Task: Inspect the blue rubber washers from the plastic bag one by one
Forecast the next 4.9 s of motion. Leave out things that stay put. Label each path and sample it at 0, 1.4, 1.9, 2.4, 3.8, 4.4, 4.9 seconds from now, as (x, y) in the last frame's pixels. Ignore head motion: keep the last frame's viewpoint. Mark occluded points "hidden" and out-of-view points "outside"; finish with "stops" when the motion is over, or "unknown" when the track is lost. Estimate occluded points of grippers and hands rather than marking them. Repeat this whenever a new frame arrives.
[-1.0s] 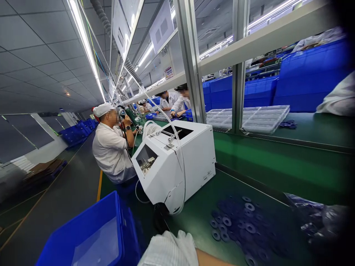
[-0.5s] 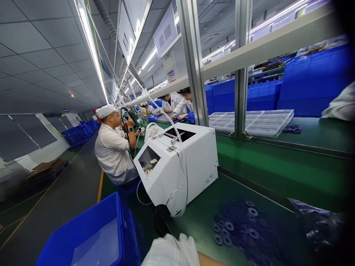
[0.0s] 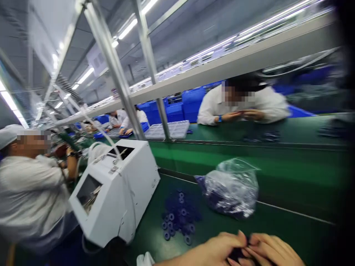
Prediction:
handful of blue rubber washers: (237, 255) hidden hidden (236, 258) outside outside outside
blue rubber washer: hidden hidden hidden (254, 250) outside outside hidden

